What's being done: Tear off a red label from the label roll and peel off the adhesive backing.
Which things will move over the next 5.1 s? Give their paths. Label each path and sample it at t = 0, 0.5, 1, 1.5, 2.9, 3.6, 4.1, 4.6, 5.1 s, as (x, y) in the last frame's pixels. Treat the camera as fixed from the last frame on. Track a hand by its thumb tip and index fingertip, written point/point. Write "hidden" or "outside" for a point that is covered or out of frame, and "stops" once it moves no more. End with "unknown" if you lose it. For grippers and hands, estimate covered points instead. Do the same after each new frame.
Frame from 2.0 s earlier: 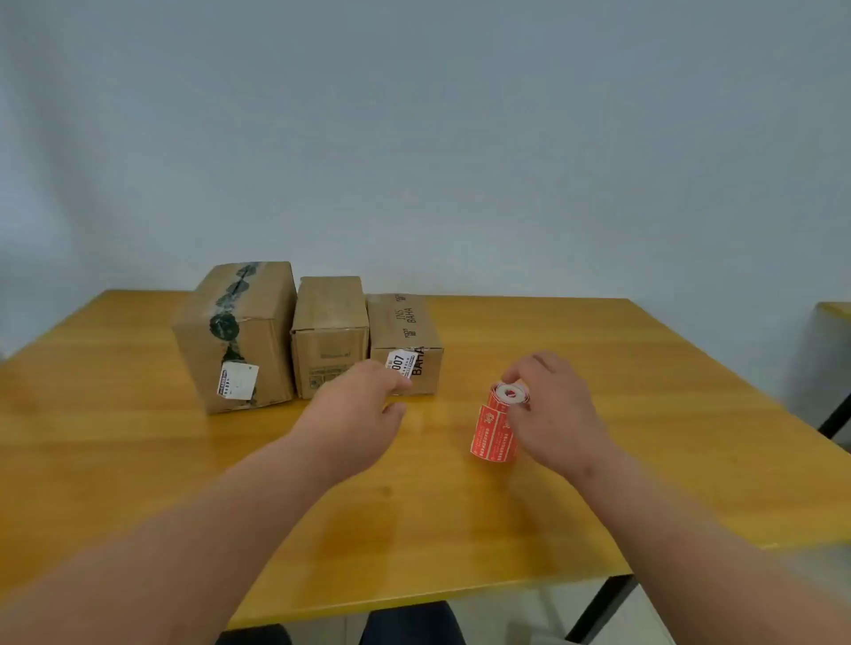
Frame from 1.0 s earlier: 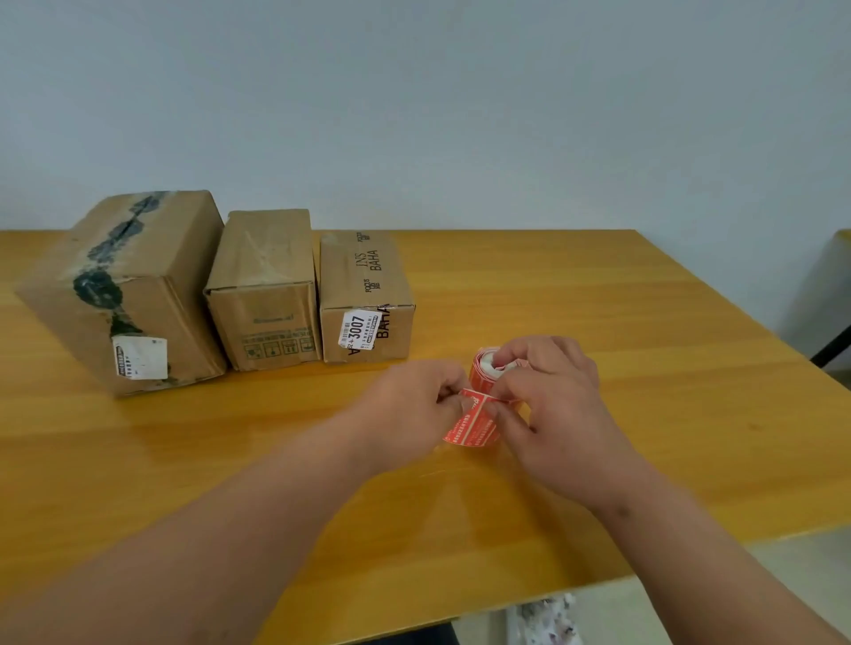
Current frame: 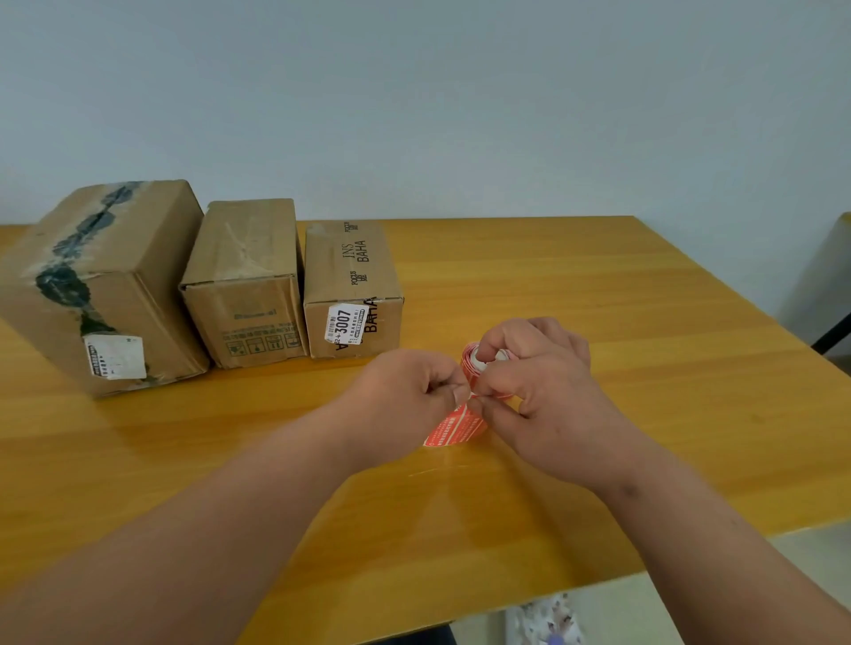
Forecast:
red label: hidden hidden hidden hidden (456, 396) (452, 392) (450, 392) (447, 384) (445, 382)
left hand: (461, 388)/(459, 414) (463, 385)/(463, 409) (465, 379)/(454, 404) (473, 376)/(463, 403) (472, 382)/(465, 402) (467, 370)/(459, 390) (460, 379)/(462, 389) (457, 372)/(455, 385) (451, 381)/(453, 383)
right hand: (480, 403)/(480, 411) (478, 398)/(482, 410) (462, 413)/(477, 407) (465, 406)/(481, 405) (452, 407)/(463, 400) (453, 412)/(465, 401) (454, 416)/(457, 407) (446, 414)/(451, 396) (457, 410)/(456, 403)

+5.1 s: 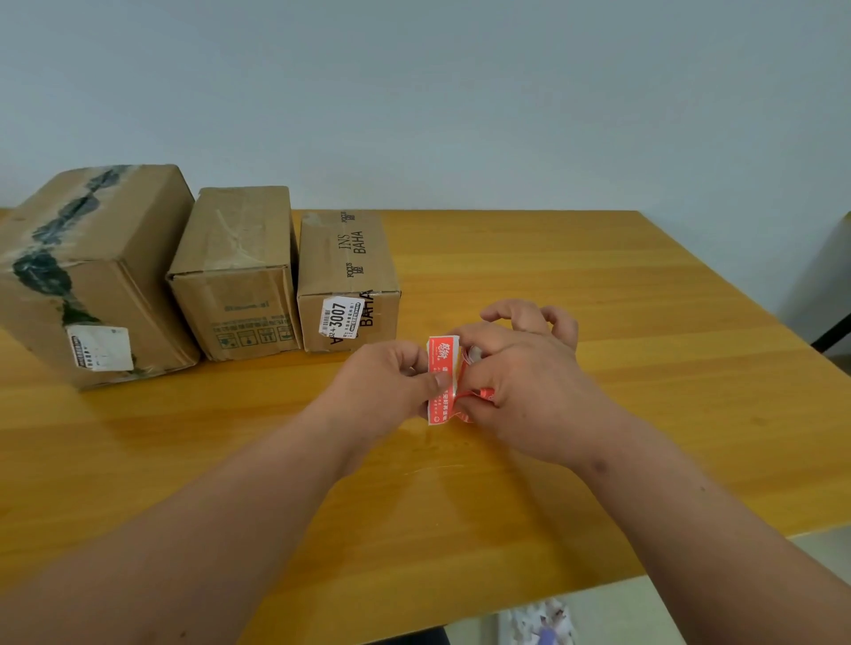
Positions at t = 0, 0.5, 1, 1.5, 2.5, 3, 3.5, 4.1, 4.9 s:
roll of red labels: (473, 364) (472, 363) (470, 368) (469, 368) (466, 383) (483, 377) stops
red label: (441, 379) (438, 378) (421, 371) (410, 370) (365, 373) (317, 421) (272, 439) (288, 396) (169, 352)
left hand: (448, 379)/(450, 381) (456, 388)/(457, 384) (436, 378)/(434, 374) (424, 378)/(419, 375) (380, 383)/(374, 382) (335, 437)/(332, 431) (281, 404)/(269, 395) (286, 394)/(296, 403) (125, 316)/(132, 324)
right hand: (454, 409)/(452, 401) (454, 405)/(451, 395) (459, 402)/(464, 403) (456, 403)/(461, 405) (410, 375)/(433, 346) (333, 370)/(335, 382) (304, 393)/(304, 423) (282, 407)/(281, 421) (346, 427)/(341, 446)

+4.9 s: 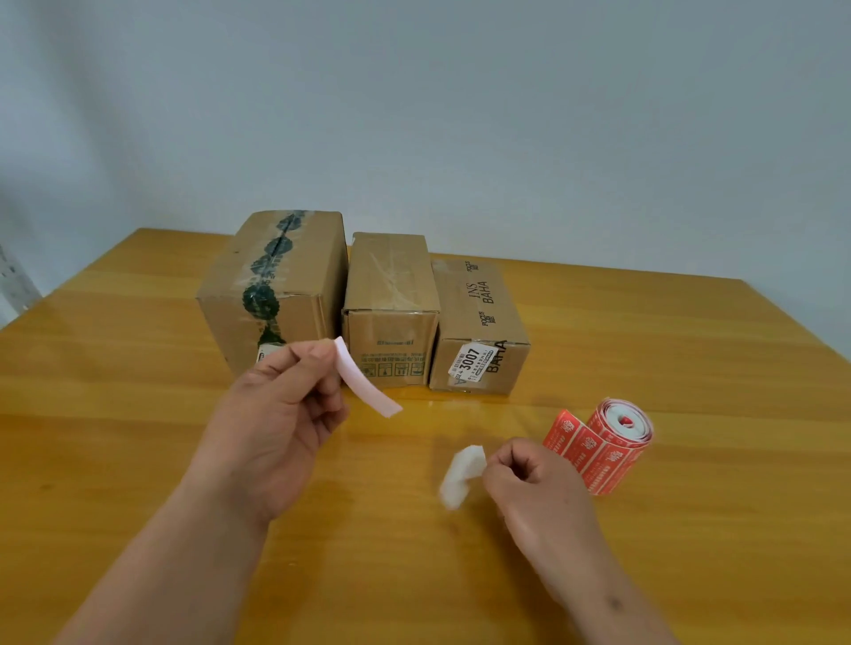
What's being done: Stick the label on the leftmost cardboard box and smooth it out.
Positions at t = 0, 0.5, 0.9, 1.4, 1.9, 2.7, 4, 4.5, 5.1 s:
red label: (363, 382) (423, 384) (431, 417) (394, 385) (340, 378) (329, 316) (166, 386) (200, 316) (153, 316)
large cardboard box with dark green tape: (275, 293) (275, 293) (275, 293) (275, 293) (275, 293) (275, 293) (218, 386) (227, 413) (232, 415)
left hand: (333, 347)/(341, 355) (382, 373)/(391, 376) (401, 420)/(409, 415) (345, 406)/(363, 392) (329, 387)/(319, 400) (207, 299)/(191, 258) (130, 325)/(121, 290) (57, 301)/(97, 284) (118, 309)/(109, 349)
right hand: (490, 471)/(489, 489) (497, 413)/(481, 412) (451, 404)/(454, 413) (432, 367)/(430, 343) (360, 362)/(355, 368) (371, 292)/(362, 296) (222, 343)/(212, 360) (226, 292)/(230, 286) (181, 271)/(189, 279)

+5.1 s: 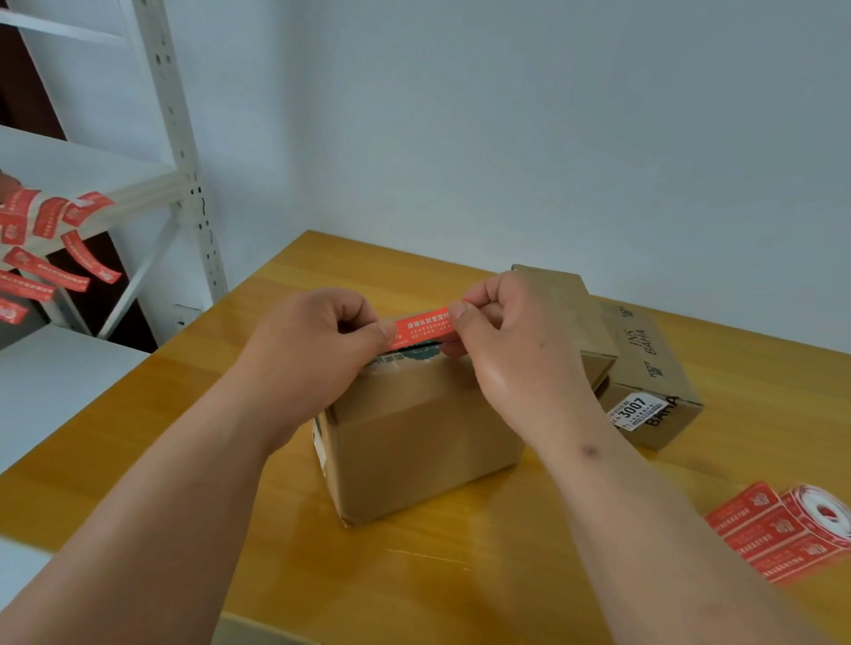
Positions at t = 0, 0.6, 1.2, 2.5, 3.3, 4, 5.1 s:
red label: (422, 327) (419, 332) (425, 344) (430, 357) (433, 357) (429, 356) (425, 348)
left hand: (395, 317)/(384, 349) (392, 328)/(391, 348) (393, 319)/(379, 345) (412, 340)/(370, 358) (425, 339)/(364, 354) (417, 352)/(358, 346) (391, 323)/(363, 322)
right hand: (453, 294)/(455, 301) (447, 312)/(449, 313) (447, 320)/(442, 324) (445, 333)/(453, 334) (451, 320)/(467, 322) (441, 342)/(459, 320) (473, 316)/(471, 314)

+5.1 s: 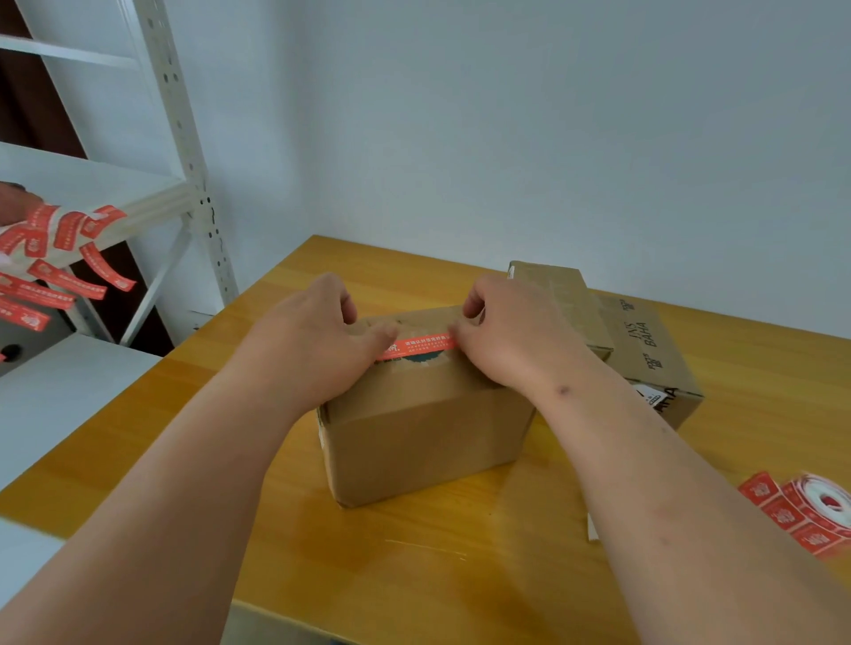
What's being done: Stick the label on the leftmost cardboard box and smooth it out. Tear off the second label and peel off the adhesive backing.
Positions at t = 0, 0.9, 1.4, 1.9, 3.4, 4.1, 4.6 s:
roll of red labels: (811, 512) (811, 512) (757, 509) (789, 530) (797, 549) (797, 538) (795, 536)
red label: (418, 344) (406, 326) stops
large cardboard box with dark green tape: (423, 406) (385, 387) stops
left hand: (382, 320)/(355, 320) (586, 435)/(596, 421) (705, 495)/(707, 481) (756, 499)/(773, 506) (773, 494)/(770, 521) (789, 478)/(761, 505) (780, 482)/(761, 507)
right hand: (463, 311)/(462, 309) (671, 454)/(672, 453) (769, 507)/(763, 495) (766, 519)/(780, 513) (796, 519)/(784, 523) (770, 507)/(778, 508) (779, 510)/(786, 516)

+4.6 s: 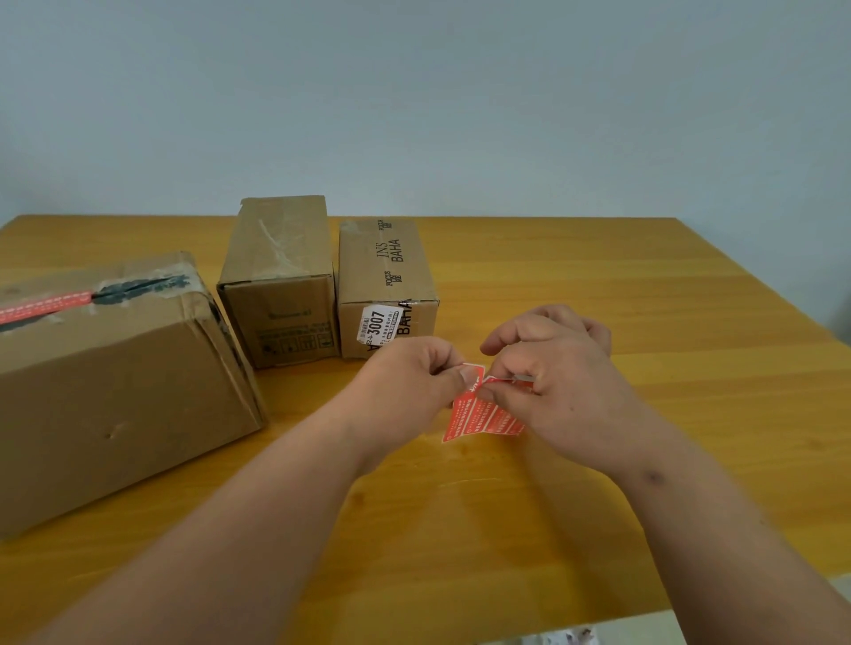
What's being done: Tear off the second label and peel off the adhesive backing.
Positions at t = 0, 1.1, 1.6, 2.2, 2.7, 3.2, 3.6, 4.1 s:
roll of red labels: (503, 410) (510, 411) (516, 407) (518, 407) (527, 411) (519, 412) (519, 413) (519, 404)
red label: (463, 402) (470, 393) (478, 385) (478, 387) (490, 374) (480, 380) (486, 377) (481, 370)
left hand: (478, 365)/(468, 393) (477, 385)/(485, 345) (490, 380)/(476, 312) (490, 381)/(466, 304) (506, 381)/(465, 287) (492, 382)/(460, 304) (496, 394)/(472, 315) (490, 380)/(467, 318)
right hand: (477, 392)/(487, 395) (479, 390)/(484, 385) (482, 390)/(486, 388) (493, 387)/(493, 394) (483, 392)/(492, 391) (487, 395)/(503, 403) (478, 402)/(481, 395) (480, 407)/(493, 400)

